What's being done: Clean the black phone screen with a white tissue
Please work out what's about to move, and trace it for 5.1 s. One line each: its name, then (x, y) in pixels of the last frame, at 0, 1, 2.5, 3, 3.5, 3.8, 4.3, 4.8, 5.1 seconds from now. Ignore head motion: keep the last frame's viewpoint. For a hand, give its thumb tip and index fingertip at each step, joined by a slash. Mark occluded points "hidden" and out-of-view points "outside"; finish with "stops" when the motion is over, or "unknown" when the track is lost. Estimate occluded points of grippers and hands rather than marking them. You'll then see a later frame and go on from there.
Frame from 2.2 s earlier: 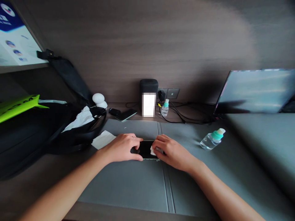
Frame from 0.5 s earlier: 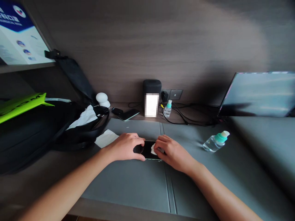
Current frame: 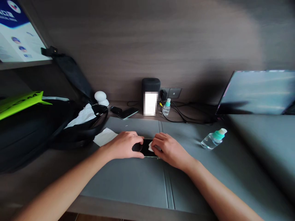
black smartphone: (147, 148) (146, 149) (148, 148) (148, 149) (148, 148) (147, 147) (148, 148) (149, 147) (148, 141)
small wadded white tissue: (151, 147) (148, 149) (155, 146) (153, 149) (155, 148) (152, 146) (155, 147) (154, 145) (153, 139)
left hand: (143, 157)/(142, 146) (143, 157)/(142, 146) (142, 157)/(141, 146) (142, 157)/(143, 146) (142, 156)/(143, 145) (142, 156)/(143, 144) (142, 155)/(144, 144) (142, 153)/(145, 140) (142, 146)/(145, 135)
right hand: (154, 147)/(155, 150) (149, 150)/(151, 151) (155, 147)/(154, 150) (155, 149)/(155, 152) (156, 153)/(153, 151) (155, 151)/(151, 150) (156, 149)/(152, 148) (157, 156)/(151, 146) (155, 148)/(150, 139)

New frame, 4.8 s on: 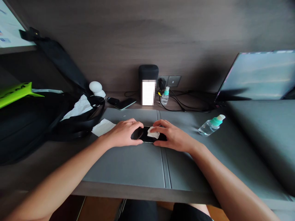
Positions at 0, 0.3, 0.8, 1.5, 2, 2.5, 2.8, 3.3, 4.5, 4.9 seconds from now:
black smartphone: (147, 134) (147, 129) (146, 125) stops
small wadded white tissue: (153, 133) (152, 127) (146, 126) (151, 124) (146, 125) (148, 124) (147, 125) (143, 126) (148, 125) (152, 127)
left hand: (141, 140)/(143, 128) (141, 133)/(144, 123) (141, 131)/(144, 120) (141, 131)/(142, 119) (140, 131)/(141, 120) stops
right hand: (156, 142)/(150, 133) (154, 135)/(149, 126) (150, 130)/(145, 127) (153, 125)/(149, 126) (148, 126)/(146, 127) (147, 124)/(146, 126) (148, 126)/(144, 127) (143, 133)/(143, 129) (148, 126)/(146, 127) (151, 125)/(151, 129)

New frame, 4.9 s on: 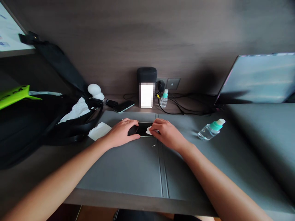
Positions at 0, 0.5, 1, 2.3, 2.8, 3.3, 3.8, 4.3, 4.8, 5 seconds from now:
small wadded white tissue: (149, 131) (147, 128) (141, 128) (148, 129) (152, 127) (151, 129) (152, 128) (151, 128) (143, 130) (144, 130)
right hand: (148, 129)/(149, 132) (149, 126)/(149, 130) (142, 128)/(144, 131) (147, 128)/(148, 131) (148, 128)/(150, 130) (153, 129)/(152, 129) (153, 129)/(152, 128) (151, 129)/(148, 129) (144, 133)/(142, 131) (145, 133)/(143, 132)

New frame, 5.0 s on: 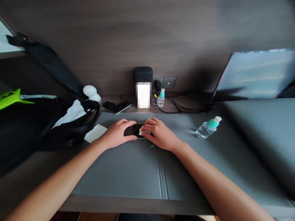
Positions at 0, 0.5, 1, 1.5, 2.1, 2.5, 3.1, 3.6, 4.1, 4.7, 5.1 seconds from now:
small wadded white tissue: (142, 131) (141, 131) (141, 130) (149, 130) (148, 131) (153, 130) (155, 128) (154, 128) (147, 132) (143, 131) (147, 128)
right hand: (142, 134)/(140, 133) (143, 132)/(139, 131) (142, 134)/(141, 133) (149, 131)/(147, 131) (151, 131)/(149, 134) (155, 130)/(154, 132) (156, 128)/(155, 130) (155, 128)/(155, 131) (147, 131)/(146, 134) (143, 135)/(140, 131) (146, 131)/(144, 130)

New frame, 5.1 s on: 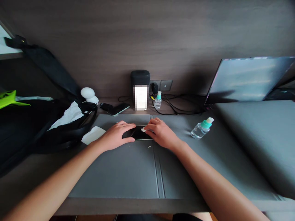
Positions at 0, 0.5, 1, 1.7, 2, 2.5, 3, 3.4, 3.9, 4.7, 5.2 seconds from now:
small wadded white tissue: (144, 130) (137, 136) (143, 133) (139, 135) (142, 133) (141, 132) (148, 132) (149, 129) (154, 129) (142, 135) (137, 136)
right hand: (143, 132)/(141, 131) (141, 134)/(139, 136) (146, 135)/(146, 136) (144, 135)/(142, 135) (146, 133)/(144, 135) (145, 134)/(144, 135) (148, 133)/(147, 134) (150, 129)/(148, 131) (155, 128)/(155, 131) (144, 134)/(143, 137) (140, 136)/(136, 138)

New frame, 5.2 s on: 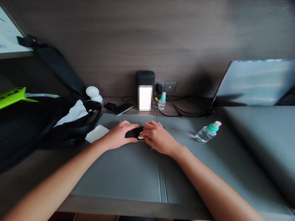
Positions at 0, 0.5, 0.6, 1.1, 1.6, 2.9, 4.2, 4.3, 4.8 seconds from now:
small wadded white tissue: (141, 137) (147, 130) (153, 131) (153, 136) (141, 132) (145, 135) (153, 129) (156, 130) (150, 134)
right hand: (144, 137)/(140, 138) (150, 130)/(145, 132) (156, 129)/(151, 131) (158, 134)/(152, 138) (145, 133)/(141, 132) (150, 134)/(144, 135) (158, 129)/(153, 130) (158, 130)/(154, 131) (156, 133)/(149, 135)

